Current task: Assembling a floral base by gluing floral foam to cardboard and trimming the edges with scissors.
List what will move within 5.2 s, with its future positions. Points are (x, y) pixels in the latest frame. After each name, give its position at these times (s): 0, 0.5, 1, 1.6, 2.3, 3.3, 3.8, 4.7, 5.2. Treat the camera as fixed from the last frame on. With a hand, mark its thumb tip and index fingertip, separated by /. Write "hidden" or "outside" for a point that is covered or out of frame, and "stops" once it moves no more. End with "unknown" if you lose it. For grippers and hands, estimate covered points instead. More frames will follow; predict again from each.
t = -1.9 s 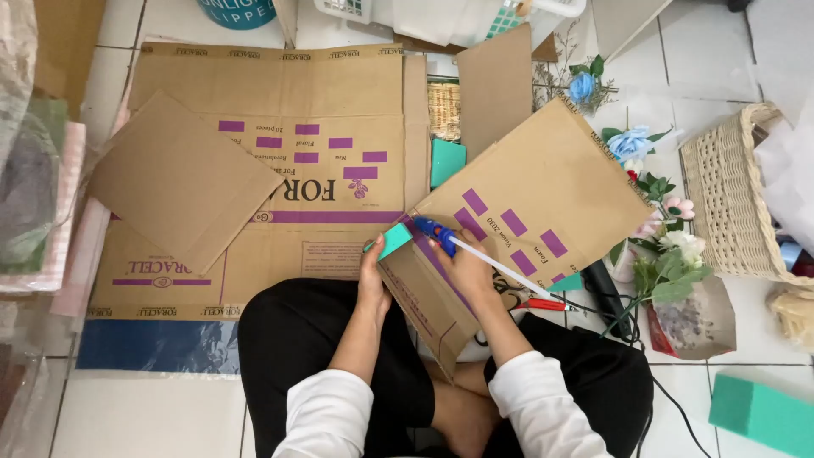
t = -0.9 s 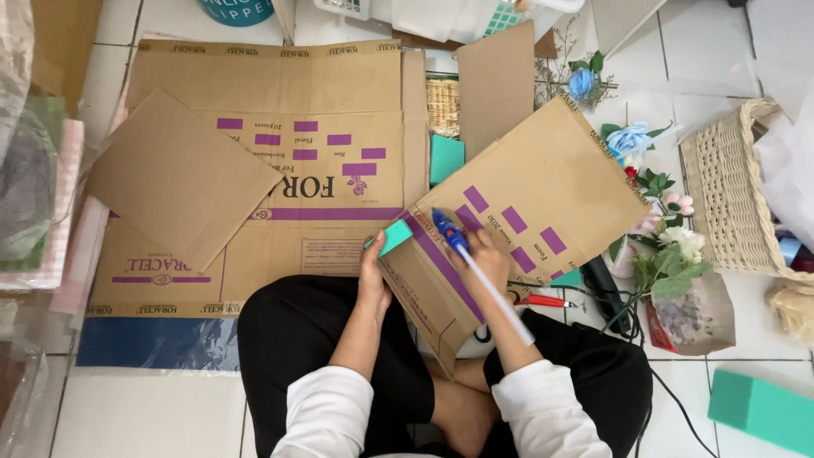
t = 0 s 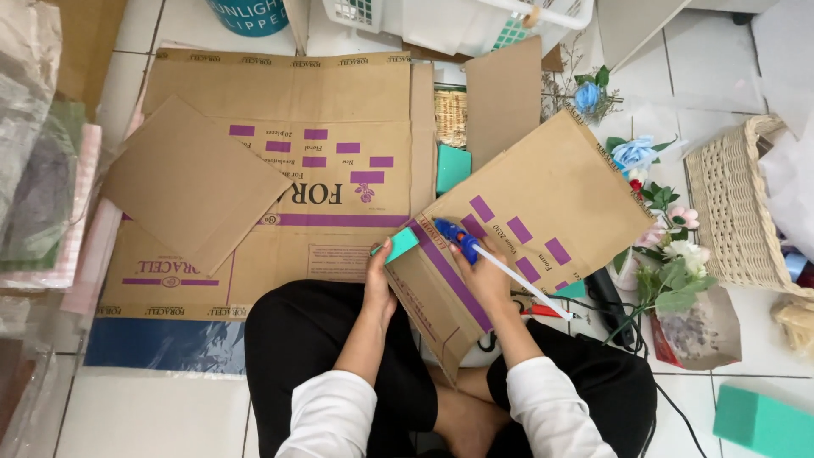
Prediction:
printed cardboard piece: (521, 229) (512, 235) (516, 234) (515, 229) (506, 219) stops
green floral foam block: (401, 243) (398, 241) (396, 244) (391, 238) (386, 233) stops
blue hot glue gun: (458, 238) (539, 243) (621, 288) (716, 340) stops
red utility knife: (547, 310) (547, 310) (547, 310) (530, 315) (494, 275) (411, 229) (435, 270) (439, 260) (427, 258)
left hand: (390, 238)/(383, 240) (387, 234)/(389, 238) (382, 240)/(384, 245) (370, 234)/(371, 242) stops
right hand: (454, 252)/(467, 247) (534, 264)/(555, 257) (656, 312)/(682, 328) (535, 322)/(539, 315) (500, 292)/(509, 263) (428, 262)/(423, 246) (455, 301)/(446, 277) (452, 284)/(448, 265) (446, 292)/(437, 267)

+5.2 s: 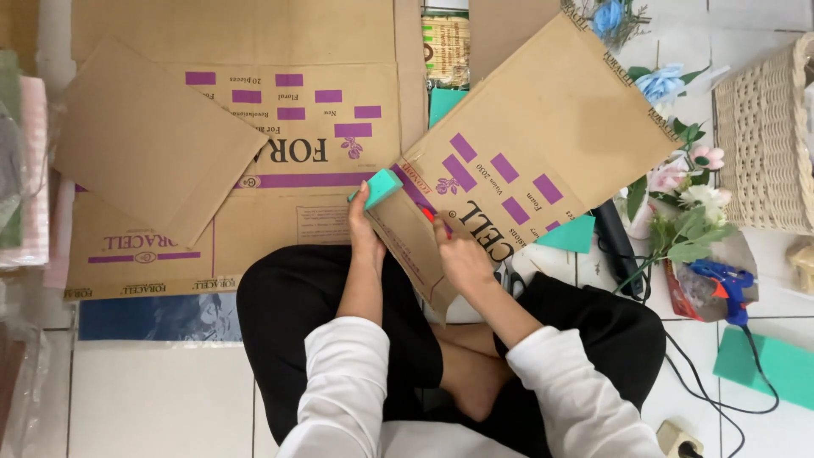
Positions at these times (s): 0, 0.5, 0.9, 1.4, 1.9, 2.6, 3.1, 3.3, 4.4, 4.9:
printed cardboard piece: (513, 163) (521, 170) (508, 149) (512, 142) (488, 200) (480, 253) (464, 233) (468, 239) (505, 166) (460, 160)
green floral foam block: (382, 187) (383, 190) (371, 171) (366, 149) (365, 130) (397, 134) (421, 157) (431, 174) (391, 140) (382, 143)
red utility knife: (429, 215) (481, 284) (547, 273) (558, 297) stops
left hand: (367, 184)/(373, 190) (366, 183)/(373, 190) (352, 169)/(358, 174) (354, 174)/(334, 102) (389, 171)/(307, 71) (440, 183)/(328, 90) (420, 215)/(353, 112) (427, 222)/(375, 132) (397, 150)/(367, 142) (351, 167)/(362, 169)
right hand: (450, 247)/(440, 222) (506, 318)/(491, 287) (551, 297)/(558, 276) (503, 88)/(456, 39) (482, 145)/(428, 99) (402, 233)/(419, 119) (444, 230)/(432, 134) (457, 238)/(436, 148) (498, 157)/(508, 120) (460, 278)/(461, 288)

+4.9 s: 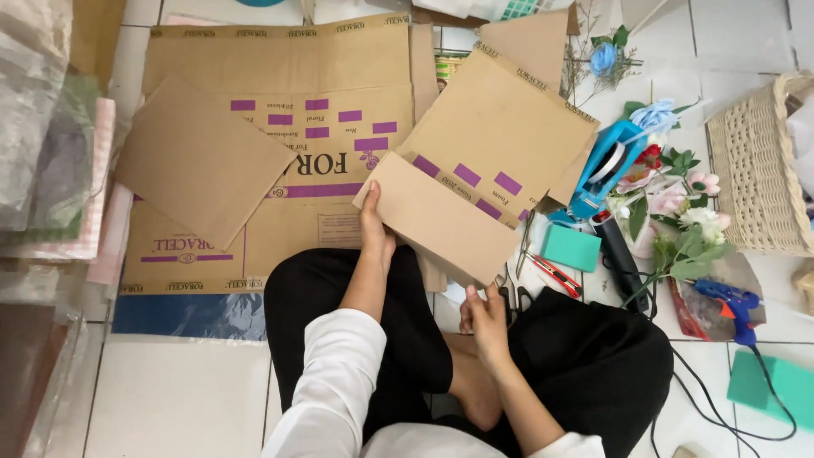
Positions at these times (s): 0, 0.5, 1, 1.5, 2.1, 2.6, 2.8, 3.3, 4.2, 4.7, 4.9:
printed cardboard piece: (473, 172) (469, 165) (467, 166) (484, 142) (472, 173) (463, 173) (465, 175) (476, 171) (479, 173) (477, 174) (466, 159)
green floral foam block: (404, 152) (397, 155) (390, 158) (387, 152) (399, 156) (396, 159) (395, 160) (403, 158) (406, 164) (405, 161) (392, 149)
red utility knife: (556, 275) (556, 275) (556, 275) (556, 275) (554, 268) (549, 262) (582, 272) (429, 128) (449, 182) (498, 262) (543, 262)
left hand: (375, 174)/(383, 180) (370, 181)/(380, 183) (363, 181)/(376, 181) (364, 182)/(379, 179) (370, 182)/(377, 184) (363, 179)/(370, 182) (364, 176)/(373, 180) (372, 176)/(378, 181) (377, 179)/(382, 183) (376, 178)/(381, 181) (364, 170)/(369, 171)
right hand: (472, 282)/(472, 292) (473, 287)/(465, 288) (489, 269)/(483, 263) (495, 262)/(481, 255) (555, 277)/(565, 266) (561, 282)/(567, 267) (591, 291)/(599, 283) (440, 176)/(425, 153) (462, 216)/(448, 205) (520, 302)/(503, 273) (550, 291)/(541, 260)

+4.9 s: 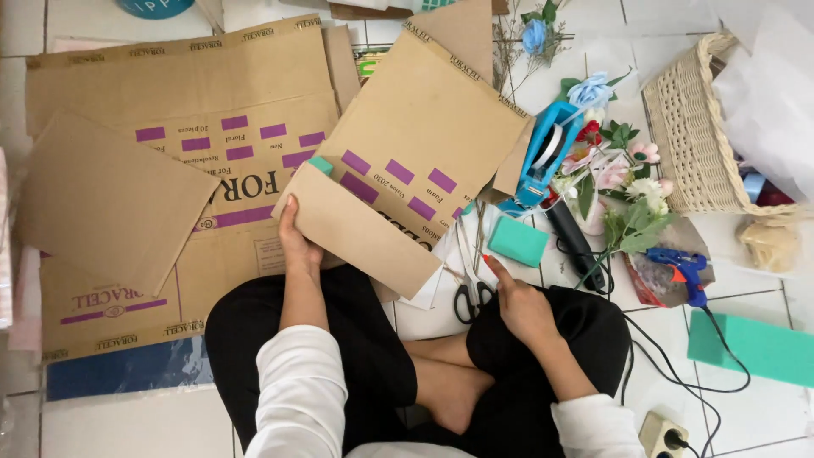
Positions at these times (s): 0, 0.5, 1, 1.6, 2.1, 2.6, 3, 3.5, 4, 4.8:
printed cardboard piece: (401, 165) (398, 180) (402, 189) (418, 216) (420, 216) (412, 206) (407, 234) (416, 218) (436, 186) (442, 226)
green floral foam block: (320, 165) (316, 164) (324, 151) (351, 153) (366, 148) (361, 139) (361, 117) (345, 134) (339, 168) (356, 206)
left hand: (292, 194)/(301, 191) (326, 199)/(286, 152) (342, 195)/(262, 128) (377, 196)/(293, 140) (390, 186)/(310, 145) (401, 175)/(299, 145) (385, 136)/(312, 134) (375, 155)/(301, 149) (348, 182)/(306, 181) (342, 230)/(349, 218)
right hand: (502, 289)/(490, 258) (473, 179)/(490, 172) (421, 149)/(416, 144) (397, 200)/(390, 148) (441, 174)/(427, 170) (422, 172)/(408, 168) (405, 176)/(413, 109) (452, 151)/(437, 129) (639, 245)/(635, 242) (667, 275)/(676, 287)

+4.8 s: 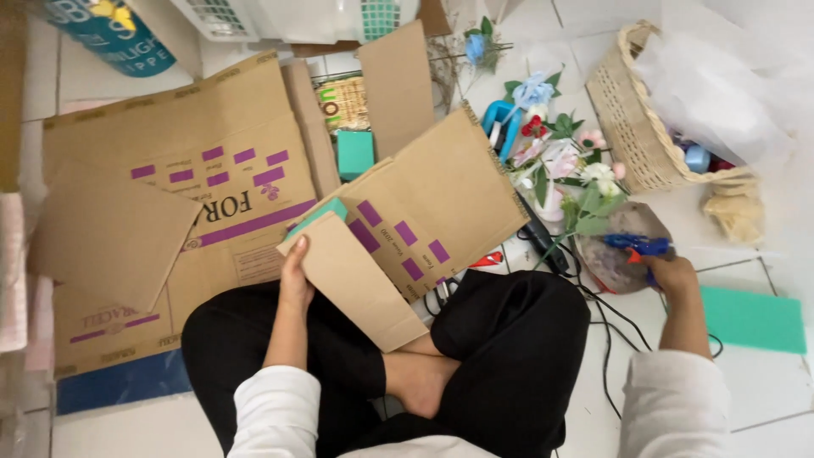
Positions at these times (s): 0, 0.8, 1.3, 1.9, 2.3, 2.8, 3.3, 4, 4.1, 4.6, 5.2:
green floral foam block: (318, 218) (323, 221) (324, 219) (325, 218) (325, 219) (323, 219) (325, 218) (322, 211) (319, 210) (336, 191) (331, 165)
blue hot glue gun: (642, 248) (360, 220) (358, 211) (366, 219) (385, 208) (386, 207) (374, 210) (641, 243) (639, 248) (618, 260) (618, 260)
left hand: (305, 239)/(314, 230) (320, 232)/(308, 219) (325, 232)/(311, 216) (325, 232)/(307, 216) (324, 232)/(311, 215) (324, 230)/(311, 214) (325, 231)/(311, 216) (320, 228)/(309, 214) (317, 226)/(302, 208) (342, 227)/(304, 166) (346, 201)/(284, 150)
right hand: (635, 258)/(648, 269) (406, 229)/(424, 227) (405, 230)/(419, 228) (399, 234)/(413, 231) (411, 222)/(425, 226) (405, 221)/(422, 222) (393, 221)/(409, 223) (636, 248)/(649, 262) (642, 258)/(652, 274) (415, 126)/(399, 137) (372, 146)/(376, 175)

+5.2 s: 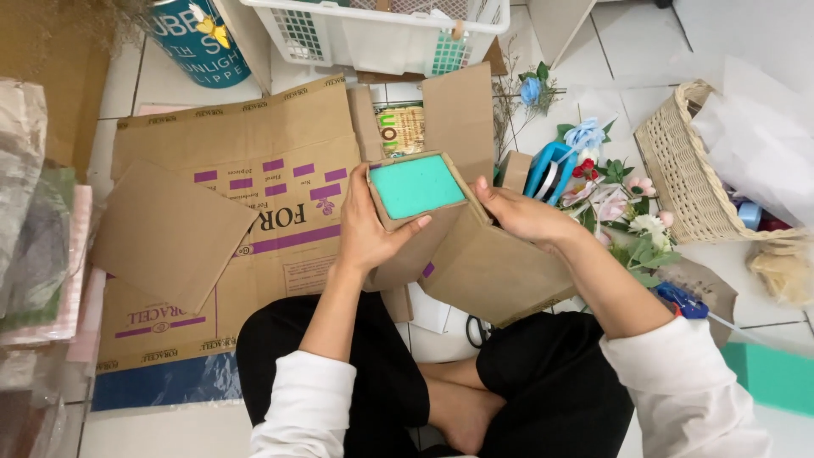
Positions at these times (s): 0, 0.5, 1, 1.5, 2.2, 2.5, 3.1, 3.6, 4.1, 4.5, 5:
printed cardboard piece: (471, 252) (453, 260) (446, 266) (464, 280) (463, 295) (449, 270) (378, 225) (367, 221) (394, 240) (392, 251) (380, 244)
green floral foam block: (416, 186) (426, 184) (442, 193) (447, 213) (439, 234) (392, 209) hidden hidden hidden hidden hidden
black-handled scissors: (480, 329) (480, 329) (480, 329) (480, 329) (480, 329) (480, 329) (480, 329) (466, 300) (432, 332) (406, 345) (443, 385)
left hand: (426, 222)/(373, 167) (441, 219)/(385, 176) (468, 246)/(399, 180) (431, 262)/(416, 185) (440, 296)/(390, 181) (396, 261)/(351, 167) (278, 228)/(283, 210) (264, 240)/(274, 226) (292, 254)/(292, 217) (301, 251)/(295, 218) (296, 248)/(284, 214)
right hand: (470, 171)/(455, 199) (486, 167)/(460, 170) (445, 205)/(480, 164) (496, 178)/(466, 158) (502, 179)/(443, 182) (512, 174)/(442, 189) (501, 309)/(506, 308) (472, 309)/(467, 314) (453, 357)/(477, 355) (424, 365)/(451, 367) (452, 397)/(464, 412)

